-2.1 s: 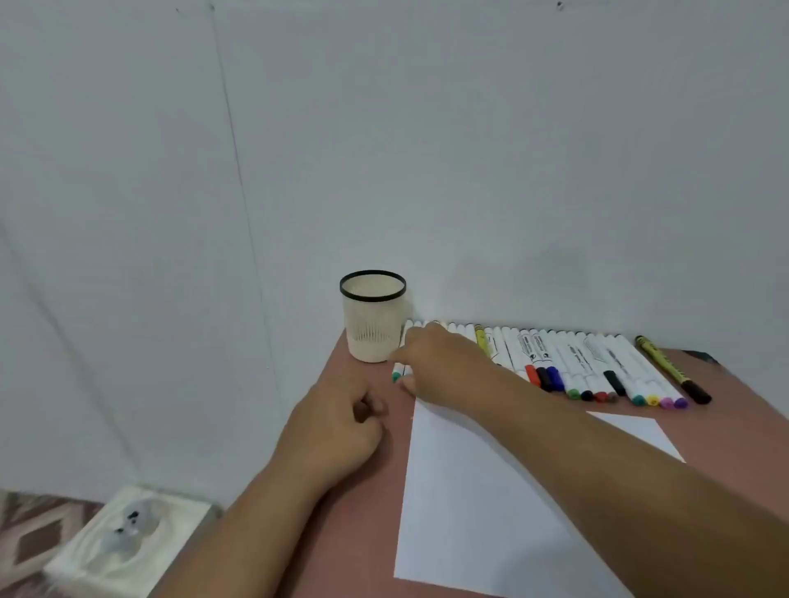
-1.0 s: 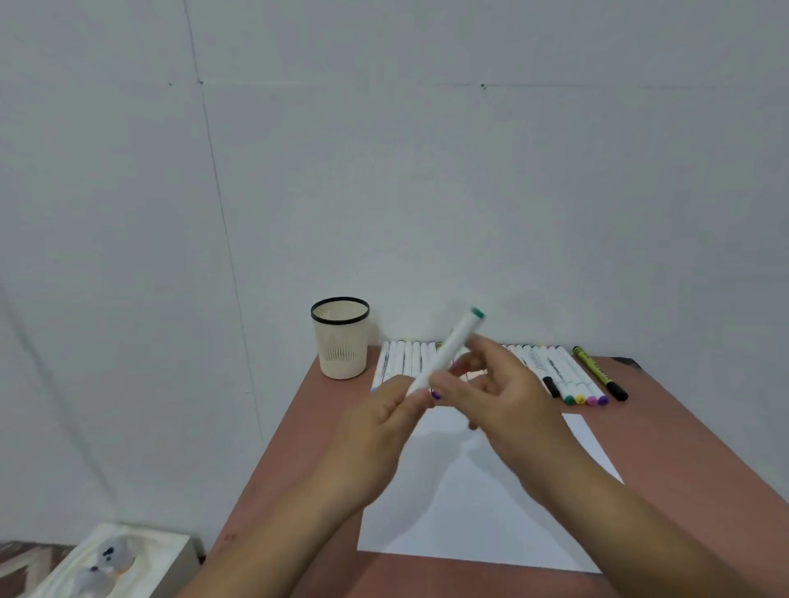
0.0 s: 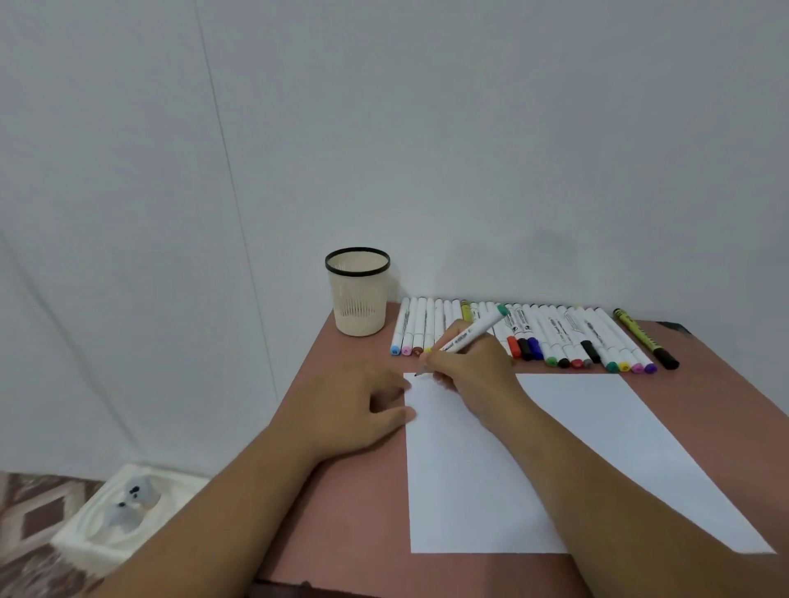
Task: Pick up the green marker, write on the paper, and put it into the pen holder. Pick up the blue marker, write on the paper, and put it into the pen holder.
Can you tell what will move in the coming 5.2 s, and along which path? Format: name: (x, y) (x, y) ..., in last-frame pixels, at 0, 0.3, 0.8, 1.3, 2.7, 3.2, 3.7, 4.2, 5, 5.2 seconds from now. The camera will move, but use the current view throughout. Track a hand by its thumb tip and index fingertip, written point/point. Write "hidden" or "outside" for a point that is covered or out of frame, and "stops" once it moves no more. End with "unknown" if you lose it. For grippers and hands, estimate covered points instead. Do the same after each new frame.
green marker: (466, 337) (460, 341) (459, 343) (466, 340) (451, 350) (457, 248) (367, 244) (365, 259) stops
light blue marker: (399, 327) (399, 327) (399, 327) (399, 327) (399, 327) (399, 327) (399, 327) (399, 327) (385, 310) (384, 310)
left hand: (415, 405)/(417, 374) (410, 406)/(407, 381) (412, 406)/(407, 382) (413, 409)/(408, 384) (426, 416)/(395, 324) (409, 373)/(378, 329) (364, 334)/(343, 307) (361, 349)/(352, 326) (356, 323)/(379, 353) (388, 331)/(409, 350)
right hand: (426, 362)/(439, 360) (424, 367)/(437, 364) (428, 363)/(441, 362) (440, 363)/(448, 361) (407, 376)/(414, 355) (436, 255)/(465, 236) (357, 247)/(366, 258) (419, 285)/(409, 277) (401, 328)/(382, 320) (395, 368)/(373, 366)

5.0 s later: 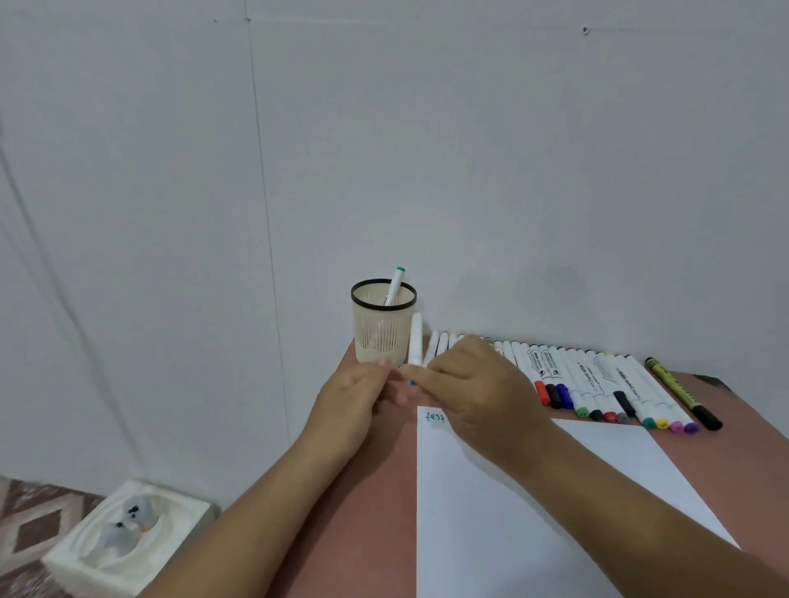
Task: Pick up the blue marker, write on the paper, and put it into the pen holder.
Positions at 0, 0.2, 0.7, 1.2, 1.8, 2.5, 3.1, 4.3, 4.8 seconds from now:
light blue marker: (415, 345) (416, 347) (545, 347) (492, 386) (485, 389) (490, 392) (496, 398) (463, 267) (392, 293)
left hand: (385, 357)/(407, 390) (420, 369)/(440, 391) (468, 402)/(468, 408) (419, 424)/(416, 404) (427, 435)/(416, 401) (410, 434)/(419, 417) (411, 423)/(405, 378) (451, 452)/(421, 390) (417, 378)/(389, 358)
right hand: (432, 366)/(413, 356) (427, 411)/(403, 407) (508, 327)/(489, 359) (437, 402)/(451, 405) (438, 407)/(451, 410) (450, 406)/(458, 406) (440, 416)/(452, 396) (443, 286)/(462, 290) (402, 273)/(408, 281)

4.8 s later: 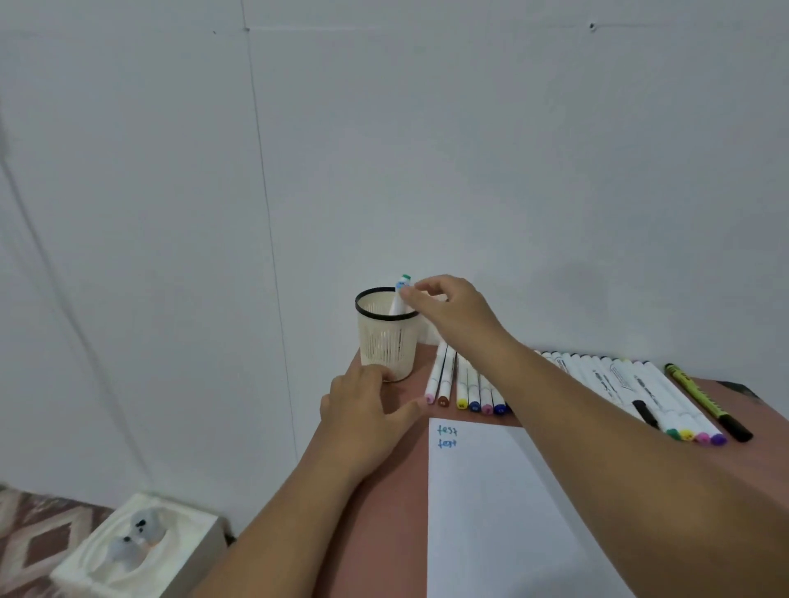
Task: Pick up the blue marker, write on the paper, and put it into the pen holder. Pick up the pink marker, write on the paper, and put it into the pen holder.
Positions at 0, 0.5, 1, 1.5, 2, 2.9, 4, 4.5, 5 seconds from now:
pink marker: (436, 372) (433, 382) (447, 346) (464, 349) (567, 385) (506, 420) (516, 419) (529, 420) (502, 438)
left hand: (425, 392)/(395, 371) (385, 405)/(396, 387) (409, 379)/(411, 403) (448, 389)/(458, 402) (406, 432)/(396, 381) (400, 438)/(406, 438) (410, 443)/(424, 430) (411, 445)/(403, 420) (425, 457)/(445, 444)
right hand: (406, 283)/(413, 291) (443, 374)/(420, 377) (463, 347)/(457, 347) (482, 391)/(495, 354) (568, 364)/(560, 370) (462, 440)/(464, 441) (477, 438)/(478, 437) (470, 426)/(487, 414) (452, 452)/(460, 433)

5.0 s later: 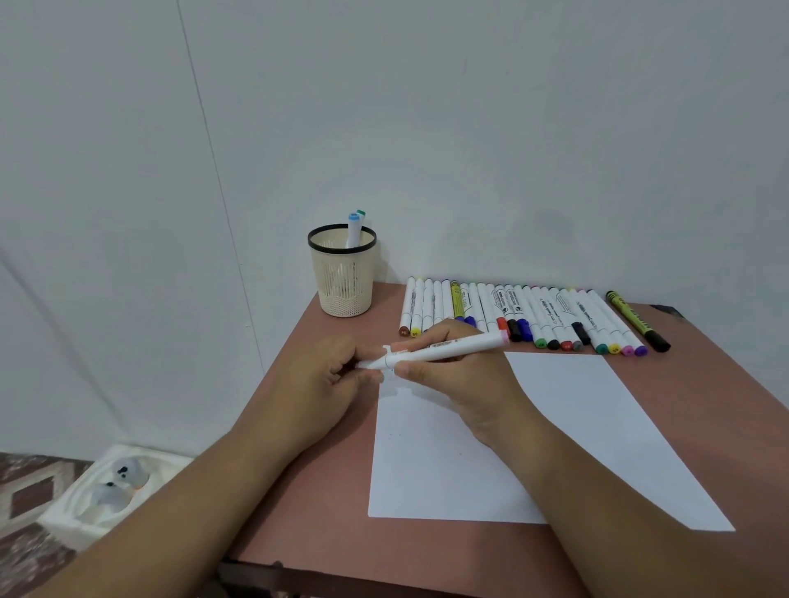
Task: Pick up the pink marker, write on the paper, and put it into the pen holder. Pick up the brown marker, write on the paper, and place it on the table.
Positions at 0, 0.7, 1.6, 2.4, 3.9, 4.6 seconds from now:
pink marker: (441, 350) (465, 326) (372, 220) (369, 235) stops
brown marker: (407, 306) (407, 306) (407, 306) (393, 311) (461, 325) (445, 345)
left hand: (374, 374)/(389, 359) (417, 412)/(390, 329) (372, 300)/(350, 278) (355, 314)/(364, 303) (388, 368)/(381, 321) (382, 391)/(384, 367)
right hand: (395, 365)/(403, 348) (432, 336)/(438, 326) (363, 217)/(386, 240) (404, 298)/(388, 298) (421, 335)/(446, 317) (404, 361)/(411, 365)

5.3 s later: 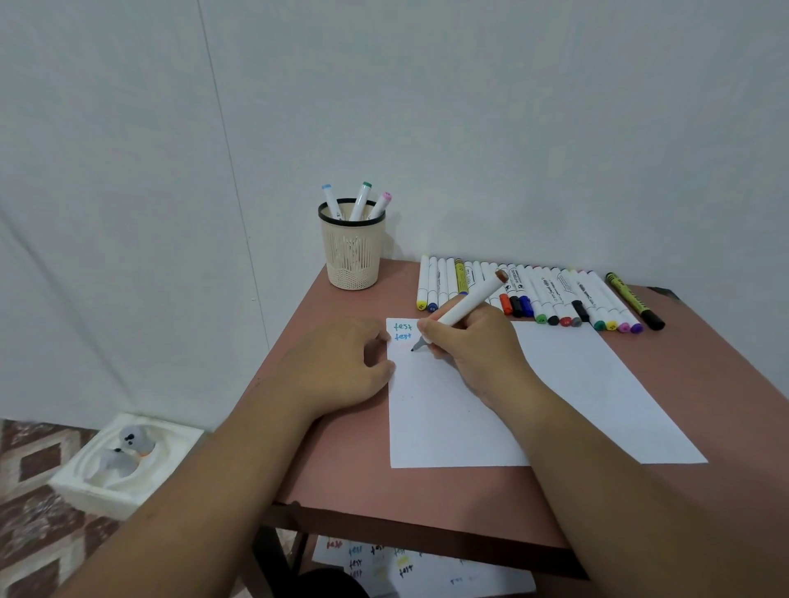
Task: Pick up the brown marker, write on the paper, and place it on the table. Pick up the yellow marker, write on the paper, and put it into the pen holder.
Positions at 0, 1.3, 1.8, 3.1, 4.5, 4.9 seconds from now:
brown marker: (464, 307) (451, 303) (700, 294) hidden (758, 398) (758, 398)
yellow marker: (423, 282) (423, 282) (423, 282) (423, 282) (489, 241) (480, 278)
left hand: (391, 357)/(392, 336) (410, 342)/(422, 296) (647, 351)/(625, 287) (582, 363)/(547, 317) (440, 264)/(437, 274) (410, 356)/(405, 308)
right hand: (421, 323)/(427, 326) (415, 322)/(428, 292) (682, 294)/(675, 310) (651, 334)/(648, 336) (466, 253)/(453, 263) (426, 309)/(447, 294)

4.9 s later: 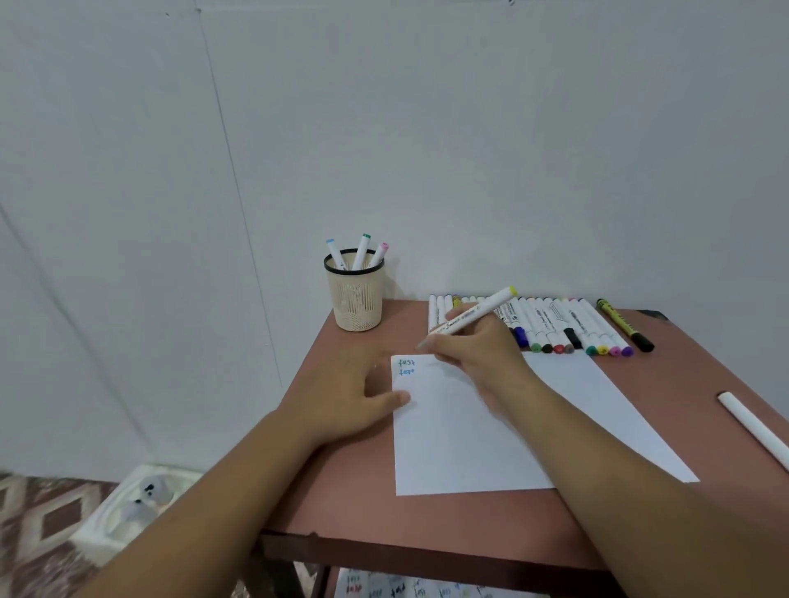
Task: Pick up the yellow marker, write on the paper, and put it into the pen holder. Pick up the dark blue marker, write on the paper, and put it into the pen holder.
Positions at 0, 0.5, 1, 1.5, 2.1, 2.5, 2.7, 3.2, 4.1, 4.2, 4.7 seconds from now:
yellow marker: (471, 316) (445, 342) (451, 341) (452, 340) (439, 353) (453, 337) (462, 300) (373, 237) (376, 256) stops
dark blue marker: (433, 314) (433, 314) (433, 314) (433, 314) (433, 314) (433, 314) (433, 314) (433, 314) (413, 319) (412, 304) (463, 310)
left hand: (411, 390)/(406, 347) (409, 402)/(398, 377) (408, 403)/(397, 376) (408, 404)/(398, 370) (387, 387)/(400, 327) (413, 407)/(390, 325) (414, 406)/(394, 329) (386, 327)/(360, 292) (403, 344)/(386, 314) (401, 343)/(385, 313) (437, 340)/(445, 330)
right hand: (424, 346)/(442, 332) (409, 365)/(419, 365) (417, 364)/(426, 363) (421, 366)/(426, 362) (403, 382)/(407, 361) (424, 351)/(426, 344) (447, 307)/(435, 303) (362, 251)/(374, 250) (418, 317)/(419, 320) (413, 300)/(424, 308) (447, 327)/(437, 322)

